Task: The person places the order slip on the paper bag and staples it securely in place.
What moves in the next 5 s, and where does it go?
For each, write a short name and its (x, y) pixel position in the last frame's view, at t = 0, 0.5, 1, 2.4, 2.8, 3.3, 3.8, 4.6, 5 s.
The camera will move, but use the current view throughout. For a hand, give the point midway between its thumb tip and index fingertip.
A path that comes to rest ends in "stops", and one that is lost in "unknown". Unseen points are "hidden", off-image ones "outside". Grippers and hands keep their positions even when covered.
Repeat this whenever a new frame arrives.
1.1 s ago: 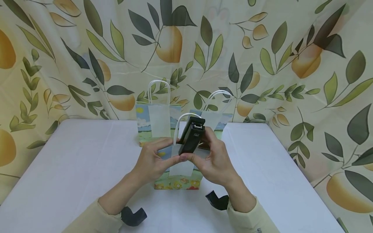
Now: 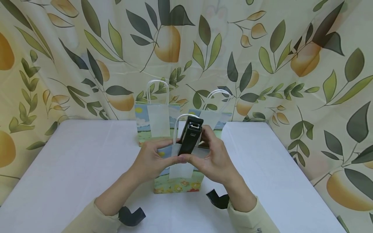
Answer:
black stapler: (191, 135) (190, 135) (190, 134) (190, 139) (192, 138) (195, 130) (223, 124) (250, 114) (247, 121)
left hand: (189, 150) (191, 149) (189, 148) (189, 146) (188, 146) (187, 145) (185, 149) (183, 146) (183, 146)
right hand: (191, 144) (190, 144) (190, 144) (198, 137) (198, 143) (205, 131) (233, 128) (256, 108) (256, 115)

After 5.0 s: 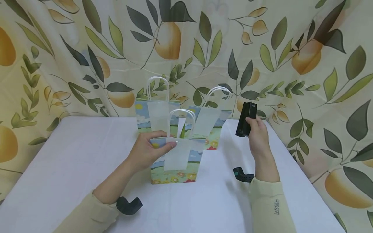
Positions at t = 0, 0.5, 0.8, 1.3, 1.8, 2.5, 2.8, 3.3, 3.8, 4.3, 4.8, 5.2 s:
black stapler: (247, 119) (241, 127) (238, 130) (233, 136) (232, 140) (232, 141) stops
landscape-print paper bag with white order slip: (176, 161) (176, 161) (176, 160) (175, 160) (176, 159) (175, 160) (175, 160) (175, 161) (176, 162) (176, 162) (171, 160) (157, 159)
left hand: (183, 144) (183, 144) (183, 144) (183, 144) (183, 144) (182, 144) (182, 144) (179, 141) (164, 146) (160, 157) (154, 155) (140, 154)
right hand: (256, 113) (246, 124) (245, 128) (240, 134) (239, 138) (240, 138) (245, 131) (249, 122) (224, 143) (208, 158) (202, 155) (189, 153)

